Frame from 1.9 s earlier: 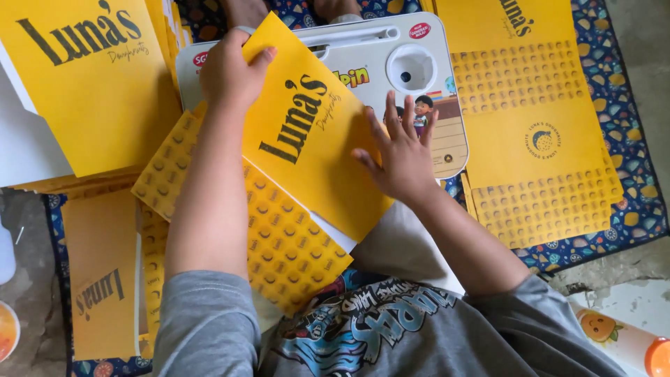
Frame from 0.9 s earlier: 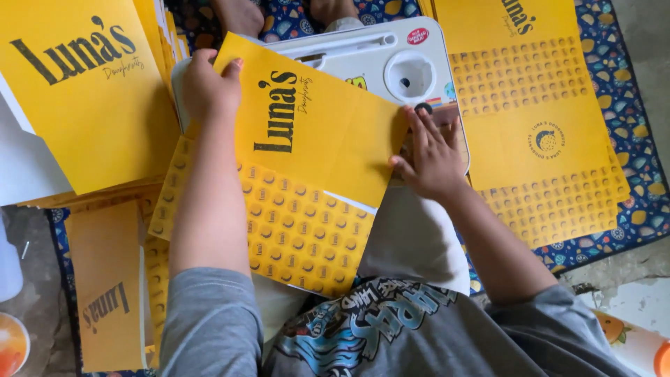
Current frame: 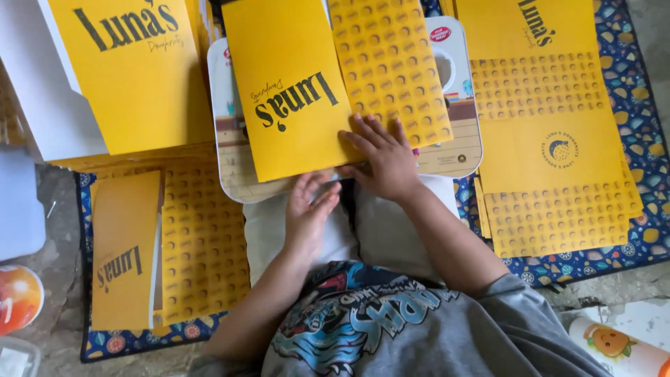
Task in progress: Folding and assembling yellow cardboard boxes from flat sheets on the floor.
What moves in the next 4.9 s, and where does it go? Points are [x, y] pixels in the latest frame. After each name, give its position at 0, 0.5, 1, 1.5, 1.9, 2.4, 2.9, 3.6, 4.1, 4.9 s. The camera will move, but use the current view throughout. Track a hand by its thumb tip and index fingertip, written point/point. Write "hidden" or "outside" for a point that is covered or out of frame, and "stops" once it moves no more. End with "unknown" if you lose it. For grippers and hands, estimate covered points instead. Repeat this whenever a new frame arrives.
folded yellow Luna's box: [335, 79] [357, 77] [356, 74] [302, 85] [309, 90] [340, 89] [379, 88] [377, 90] [373, 89] [341, 90]
left hand: [335, 199]/[311, 172] [332, 166]/[325, 135] [327, 161]/[330, 136] [242, 159]/[227, 152] [289, 163]/[259, 151] [277, 192]/[286, 144] [328, 186]/[310, 143] [342, 213]/[316, 150] [334, 172]/[319, 152] [301, 164]/[291, 158]
right hand: [340, 174]/[343, 131] [368, 174]/[376, 123] [378, 154]/[381, 129] [383, 145]/[383, 128] [307, 192]/[309, 153] [303, 170]/[309, 152] [325, 157]/[325, 159] [329, 162]/[331, 164] [327, 161]/[328, 172] [318, 171]/[312, 148]

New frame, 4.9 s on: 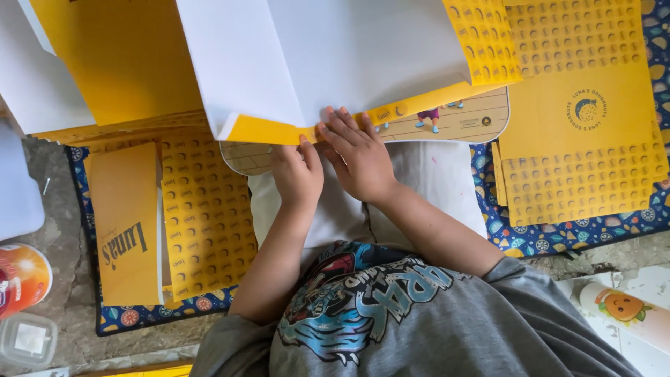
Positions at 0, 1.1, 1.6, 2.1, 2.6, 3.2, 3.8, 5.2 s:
folded yellow Luna's box: [351, 58] [395, 58] stops
left hand: [307, 142]/[296, 136] [305, 154]/[318, 133] [327, 167]/[319, 135] [317, 173]/[318, 133] [311, 161]/[318, 132] [319, 151]/[329, 120] [326, 148]/[326, 121] [339, 158]/[332, 127]
right hand: [326, 150]/[319, 125] [314, 157]/[308, 141] [319, 153]/[319, 153] [324, 128]/[329, 128] [346, 127]/[355, 139] [354, 124]/[364, 134] [410, 116]/[458, 87] [357, 163]/[366, 133]

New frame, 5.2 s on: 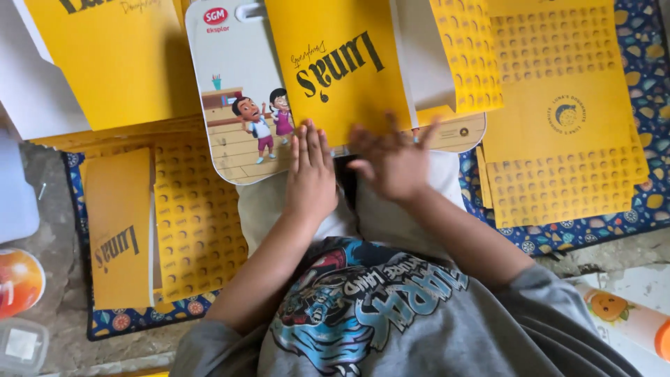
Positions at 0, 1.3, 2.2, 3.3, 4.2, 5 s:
folded yellow Luna's box: [382, 63] [345, 60] [341, 66] [346, 90] [328, 63] [202, 133]
left hand: [329, 160]/[321, 129] [355, 134]/[352, 118] [361, 153]/[343, 131] [304, 96]/[268, 65] [283, 120]/[237, 98] [132, 207]/[49, 164]
right hand: [347, 165]/[356, 135] [383, 136]/[384, 118] [363, 159]/[367, 146] [366, 152]/[360, 120] [416, 135]/[426, 99] [308, 185]/[293, 139]

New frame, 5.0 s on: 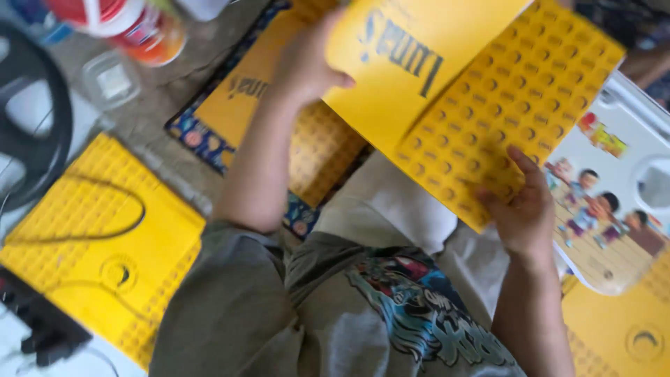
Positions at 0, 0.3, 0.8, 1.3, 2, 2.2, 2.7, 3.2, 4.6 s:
folded yellow Luna's box: [461, 89] [274, 115] [277, 107] [283, 103] [267, 105] [264, 102] [261, 103] [264, 107] [283, 92]
stack of folded yellow boxes: [309, 131] [309, 131] [309, 131] [309, 131] [309, 131] [309, 131] [309, 131] [262, 115] [286, 101]
left hand: [342, 90]/[339, 12] [155, 118]/[158, 63] [215, 129]/[212, 91] [212, 120]/[208, 85] [230, 155]/[247, 154] [236, 155]/[252, 152] [235, 157]/[246, 160] [246, 164]/[237, 160] [268, 150]/[233, 140]
right hand: [484, 195]/[511, 153] [301, 214]/[305, 177] [295, 172]/[297, 151] [289, 179]/[290, 147] [279, 191]/[274, 153] [275, 189]/[271, 153] [275, 190]/[269, 153] [280, 192]/[270, 157] [317, 110]/[353, 114]

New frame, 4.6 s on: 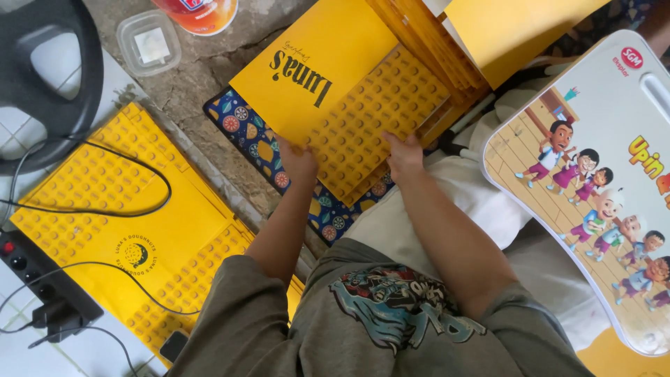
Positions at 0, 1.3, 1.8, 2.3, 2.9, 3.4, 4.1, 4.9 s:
folded yellow Luna's box: [340, 94] [333, 87] [324, 84] [320, 85] [325, 78] [328, 78] [325, 84] [369, 107]
stack of folded yellow boxes: [343, 105] [336, 92] [326, 89] [318, 87] [323, 79] [326, 80] [324, 87] [369, 111]
left hand: [307, 149]/[275, 133] [301, 142]/[269, 127] [295, 142]/[263, 128] [317, 131]/[279, 125] [284, 91]/[248, 76] [265, 76]/[239, 66] [288, 80]/[250, 66] [592, 116]/[596, 43]
right hand: [379, 122]/[410, 130] [374, 126]/[406, 134] [355, 140]/[394, 117] [337, 171]/[346, 122] [308, 179]/[318, 121] [310, 174]/[318, 118] [333, 188]/[320, 134] [627, 196]/outside

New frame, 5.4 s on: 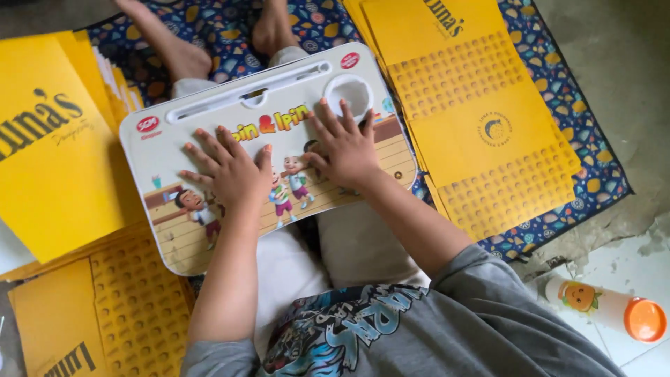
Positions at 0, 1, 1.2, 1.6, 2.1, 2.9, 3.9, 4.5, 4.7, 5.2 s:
flat yellow box sheet with white back: [476, 99] [462, 115] [465, 114] [463, 111] [454, 120] [488, 105] [295, 137] [286, 134] [268, 142] [251, 138]
left hand: [262, 148]/[219, 128] [455, 126]/[414, 129] [477, 116]/[440, 129] [477, 110]/[442, 122] [471, 114]/[436, 126] [567, 46]/[510, 79] [138, 289]/[132, 297] [261, 241]/[259, 233] [239, 246]/[236, 247] [230, 237]/[235, 222]
right hand: [303, 157]/[310, 115] [486, 171]/[508, 159] [496, 166]/[518, 159] [520, 150]/[564, 139] [551, 152]/[552, 150] [604, 109]/[603, 98] [381, 195]/[380, 191] [384, 189]/[373, 183] [371, 194]/[366, 191] [356, 183]/[348, 166]

